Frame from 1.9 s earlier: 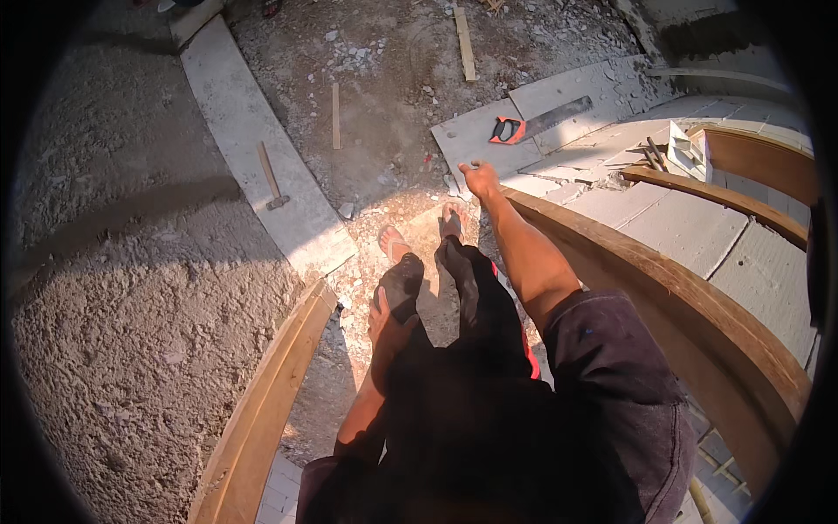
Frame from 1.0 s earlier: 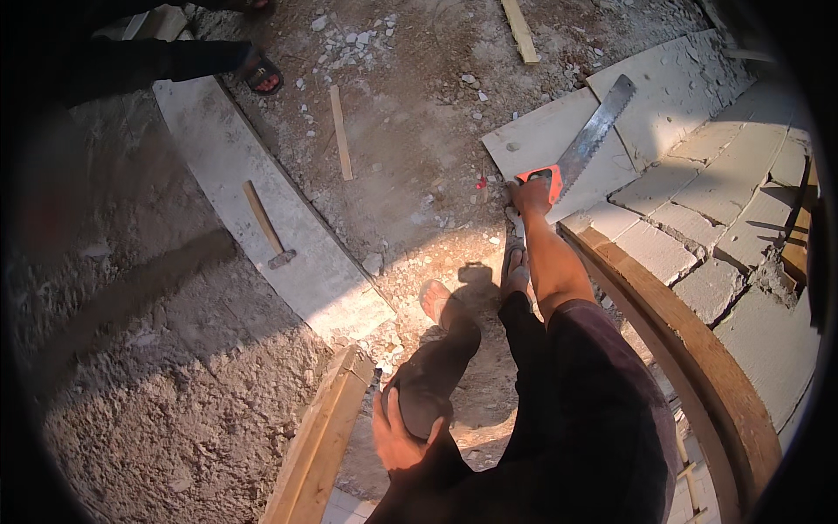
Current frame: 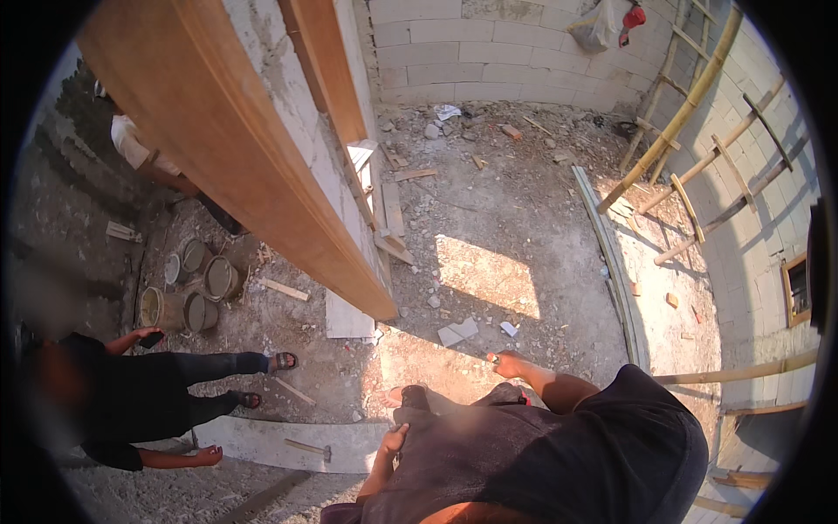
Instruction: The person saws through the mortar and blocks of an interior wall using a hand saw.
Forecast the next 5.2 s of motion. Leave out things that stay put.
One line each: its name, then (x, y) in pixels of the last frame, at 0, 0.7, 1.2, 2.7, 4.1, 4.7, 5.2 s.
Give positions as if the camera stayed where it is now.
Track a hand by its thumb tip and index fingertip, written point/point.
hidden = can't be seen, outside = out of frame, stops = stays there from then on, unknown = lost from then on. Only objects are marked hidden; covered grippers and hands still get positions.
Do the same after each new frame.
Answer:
hand saw with orange handle: (492, 358) (630, 442) (692, 349) (798, 211) (799, 212) (795, 207) (794, 202)
left hand: (411, 425)/(404, 426) (539, 335)/(529, 335) (601, 287)/(594, 291) (776, 244)/(775, 244) (780, 238)/(778, 233) (778, 235)/(776, 233) (775, 230)/(774, 229)
right hand: (492, 367)/(488, 361) (576, 454)/(573, 459) (641, 391)/(637, 394) (771, 253)/(774, 249) (806, 210)/(808, 212) (800, 204)/(802, 206) (797, 195)/(798, 198)

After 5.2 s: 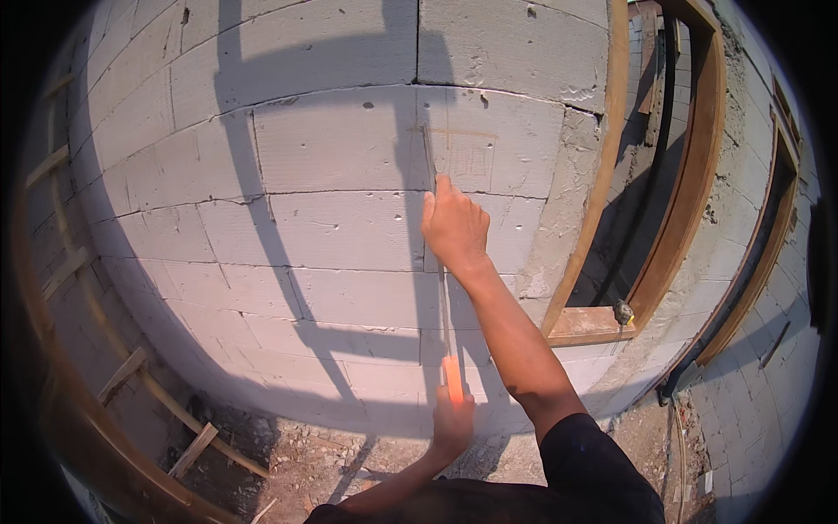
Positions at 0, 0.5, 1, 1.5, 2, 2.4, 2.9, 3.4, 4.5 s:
hand saw with orange handle: (443, 275) (439, 271) (437, 170) (454, 148) (457, 115) (450, 117) (452, 124) (449, 125) (449, 133)
left hand: (467, 395)/(458, 394) (463, 400)/(446, 379) (468, 315)/(459, 313) (485, 289)/(474, 286) (488, 250)/(478, 249) (484, 251)/(469, 232) (478, 249)/(466, 234) (477, 249)/(466, 259) (473, 257)/(465, 266)
right hand: (429, 199)/(440, 194) (431, 193)/(440, 192) (444, 50)/(452, 56) (456, 30)/(462, 36) (453, 14)/(459, 19) (448, 17)/(457, 22) (450, 14)/(462, 17) (444, 14)/(455, 17) (447, 25)/(454, 25)

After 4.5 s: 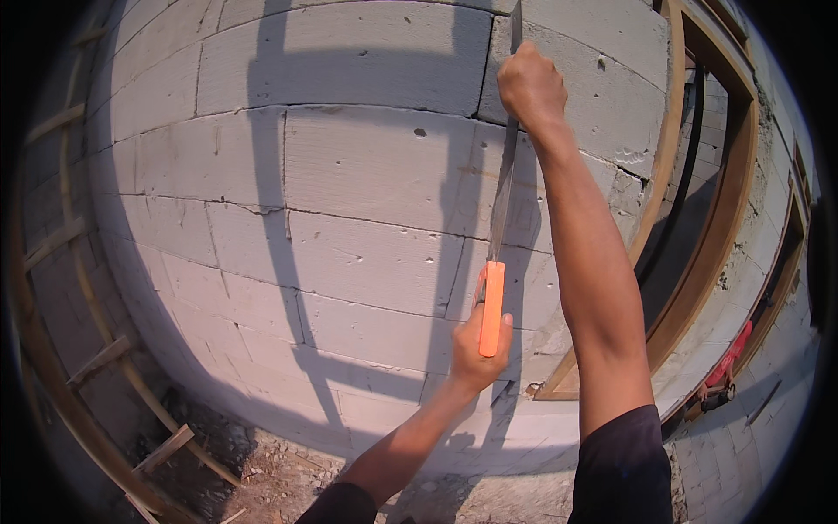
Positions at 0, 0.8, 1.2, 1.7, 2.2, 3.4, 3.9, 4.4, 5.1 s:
hand saw with orange handle: (504, 181) (499, 190) (491, 218) (482, 251) (473, 282) (483, 300) (502, 173) (470, 285) (463, 321)
left hand: (507, 317)/(498, 325) (495, 325)/(488, 329) (485, 351)/(483, 346) (474, 384)/(469, 384) (466, 410)/(461, 406) (467, 426)/(463, 421) (503, 312)/(497, 317) (461, 407)/(459, 407) (451, 431)/(445, 408)
right hand: (517, 61)/(521, 62) (511, 66)/(520, 71) (508, 99)/(515, 102) (502, 134)/(509, 138) (490, 171)/(499, 173) (501, 199)/(507, 204) (516, 56)/(520, 57) (489, 183)/(496, 186) (478, 235)/(487, 236)

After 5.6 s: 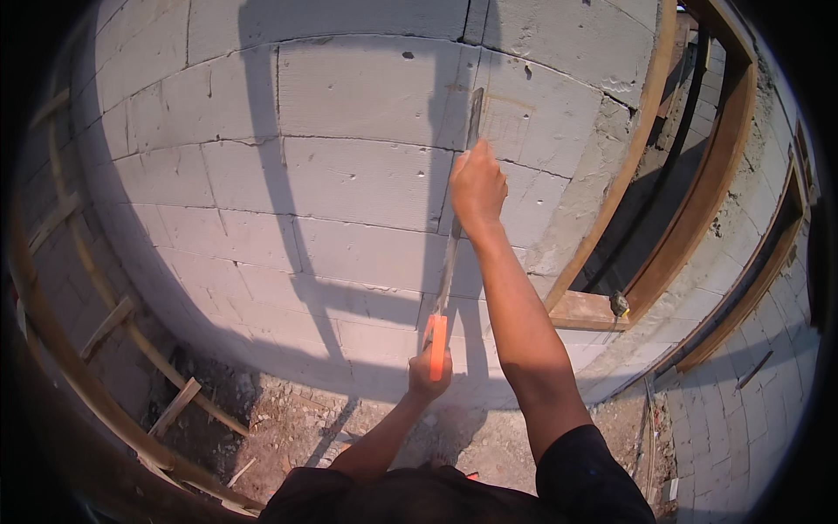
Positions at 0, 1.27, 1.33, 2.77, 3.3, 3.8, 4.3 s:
hand saw with orange handle: (454, 240) (457, 138) (454, 159) (445, 227) (445, 234) (499, 91) (477, 141)
left hand: (448, 355)/(447, 352) (451, 277)/(444, 262) (448, 291)/(442, 265) (441, 348)/(435, 353) (443, 355)/(438, 355) (502, 228)/(497, 232) (474, 264)/(471, 268)
right hand: (470, 157)/(477, 160) (473, 48)/(475, 48) (469, 67)/(472, 67) (459, 135)/(465, 138) (459, 147)/(464, 151) outside (493, 39)/(499, 42)

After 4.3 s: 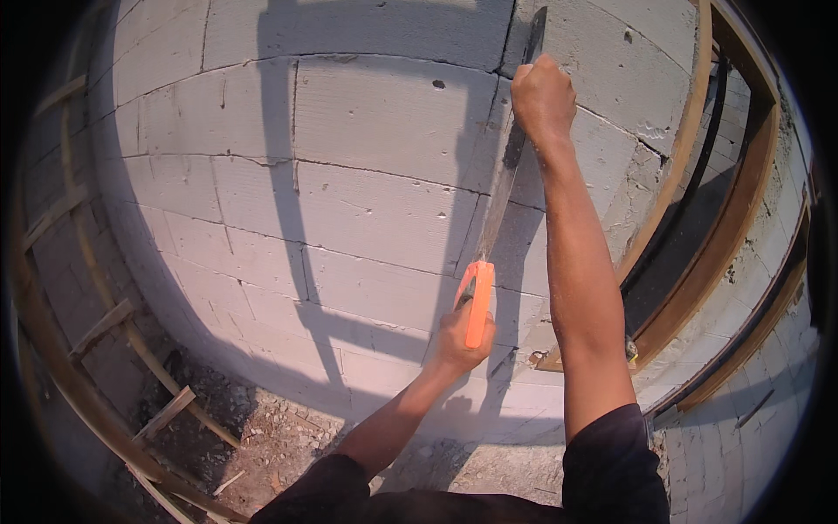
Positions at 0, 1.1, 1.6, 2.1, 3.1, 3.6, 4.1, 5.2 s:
hand saw with orange handle: (504, 183) (509, 171) (479, 264) (508, 109) (458, 282) (457, 282) (528, 151) (476, 282)
left hand: (489, 313)/(485, 317) (497, 310)/(492, 314) (465, 389)/(460, 390) (502, 259)/(495, 265) (445, 403)/(442, 406) (444, 403)/(442, 401) (514, 303)/(509, 306) (455, 401)/(452, 401)
right hand: (528, 71)/(534, 75) (525, 56)/(531, 63) (510, 152)/(517, 159) (524, 4)/(525, 7) (485, 184)/(489, 193) (480, 182)/(485, 191) (549, 31)/(552, 41) (496, 191)/(503, 197)

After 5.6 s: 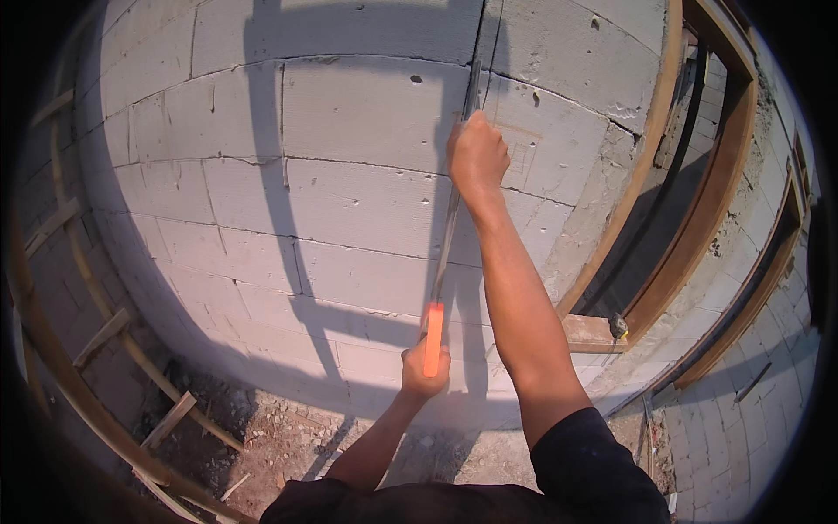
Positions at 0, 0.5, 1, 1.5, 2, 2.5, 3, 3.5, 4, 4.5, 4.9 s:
hand saw with orange handle: (450, 223) (501, 155) (486, 108) (455, 265) (458, 269) (472, 267) (504, 266) (504, 300) (591, 234) (598, 177) (592, 164)
left hand: (444, 352)/(438, 360) (487, 299)/(482, 303) (483, 236)/(478, 239) (444, 384)/(443, 379) (449, 386)/(447, 385) (470, 390)/(462, 396) (526, 422)/(526, 403) (561, 394)/(546, 391) (543, 175)/(521, 174) (535, 132)/(514, 121) (522, 127)/(501, 118)
right hand: (464, 130)/(471, 138) (519, 39)/(525, 48) (505, 7)/(510, 9) (469, 176)/(477, 182) (472, 178)/(480, 187) (486, 196)/(494, 195) (518, 427)/(524, 395) (567, 402)/(568, 387) (661, 315)/(669, 289) (687, 246)/(685, 222) (678, 218)/(676, 193)

